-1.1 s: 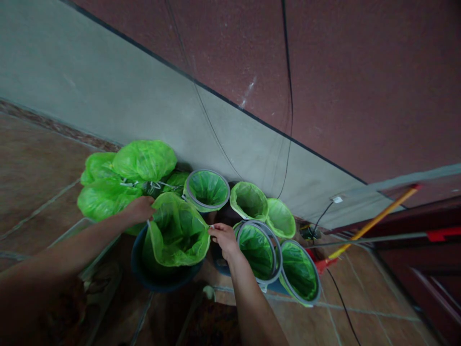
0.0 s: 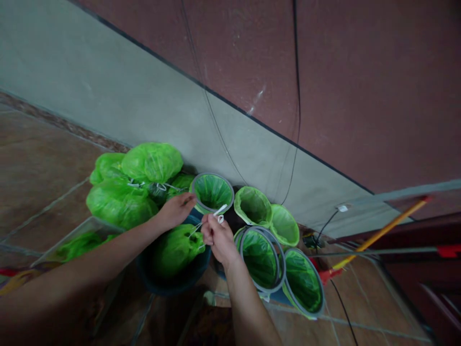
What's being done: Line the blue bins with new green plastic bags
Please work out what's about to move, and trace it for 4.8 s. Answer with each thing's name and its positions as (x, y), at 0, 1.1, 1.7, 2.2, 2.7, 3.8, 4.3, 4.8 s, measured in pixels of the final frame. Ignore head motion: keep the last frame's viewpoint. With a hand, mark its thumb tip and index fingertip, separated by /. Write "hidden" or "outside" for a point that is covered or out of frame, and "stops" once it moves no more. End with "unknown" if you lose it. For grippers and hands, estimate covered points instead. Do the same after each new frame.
left hand: (199, 202)/(200, 203) (202, 259)/(199, 265) (196, 229)/(193, 236) (198, 236)/(203, 240) (198, 229)/(201, 233) (201, 235)/(202, 233) (202, 227)/(198, 230) unknown
right hand: (208, 214)/(204, 223) (221, 206)/(214, 213) (195, 244)/(196, 253) (193, 237)/(195, 240) (200, 229)/(198, 231) (200, 228)/(203, 237) (200, 226)/(200, 232) (197, 240)/(197, 242)

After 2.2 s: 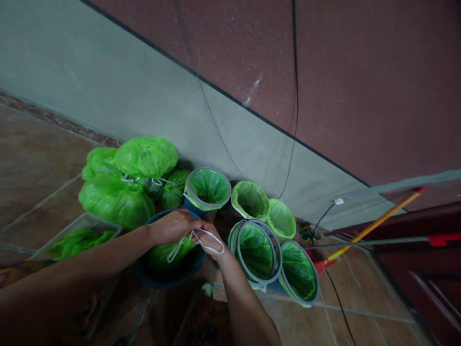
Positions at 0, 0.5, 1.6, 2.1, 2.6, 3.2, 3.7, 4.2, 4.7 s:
left hand: (193, 230)/(199, 234) (194, 223)/(197, 228) (196, 229)/(197, 227) (198, 222)/(194, 224) unknown
right hand: (189, 231)/(190, 234) (196, 224)/(194, 226) (195, 222)/(198, 231) (195, 220)/(196, 226) (193, 234)/(193, 236) (192, 224)/(192, 226) (203, 229)/(200, 231) (196, 227)/(192, 232) (186, 234)/(184, 230)

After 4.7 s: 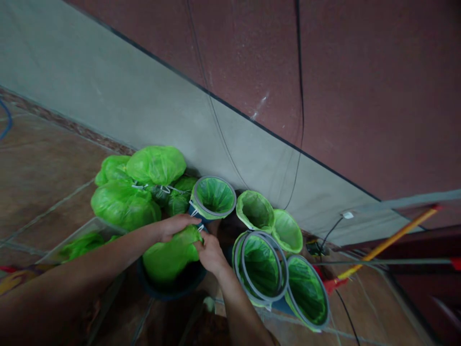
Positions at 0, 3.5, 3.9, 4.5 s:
filled green drawstring trash bag: (171, 255) (95, 180) stops
empty green plastic bag: (85, 246) (85, 246) (82, 253) (98, 245)
left hand: (203, 223)/(201, 229) (153, 172)/(165, 178) (153, 171)/(167, 178) (148, 168)/(162, 177)

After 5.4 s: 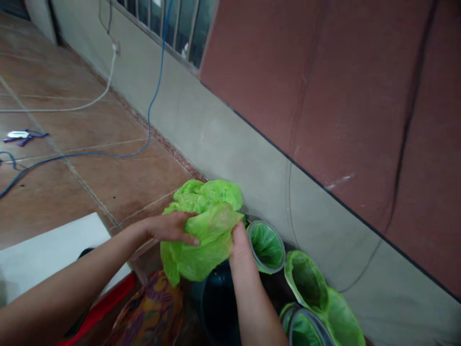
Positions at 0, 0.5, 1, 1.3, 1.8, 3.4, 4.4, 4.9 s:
empty green plastic bag: (200, 242) (250, 269) (246, 331) (242, 345) outside hidden outside outside
left hand: (197, 240)/(202, 225) (205, 291)/(211, 261) outside outside unknown

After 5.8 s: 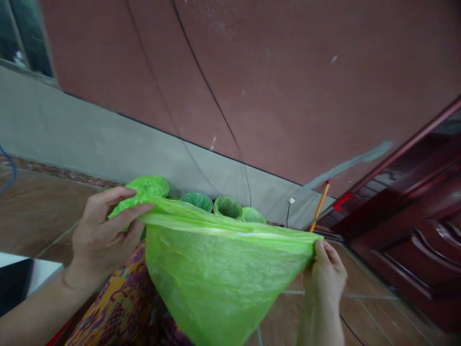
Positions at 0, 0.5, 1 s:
empty green plastic bag: (220, 274) (203, 278) (215, 228)
right hand: (316, 240)/(317, 243) (312, 230)/(313, 234) (314, 179)/(316, 185)

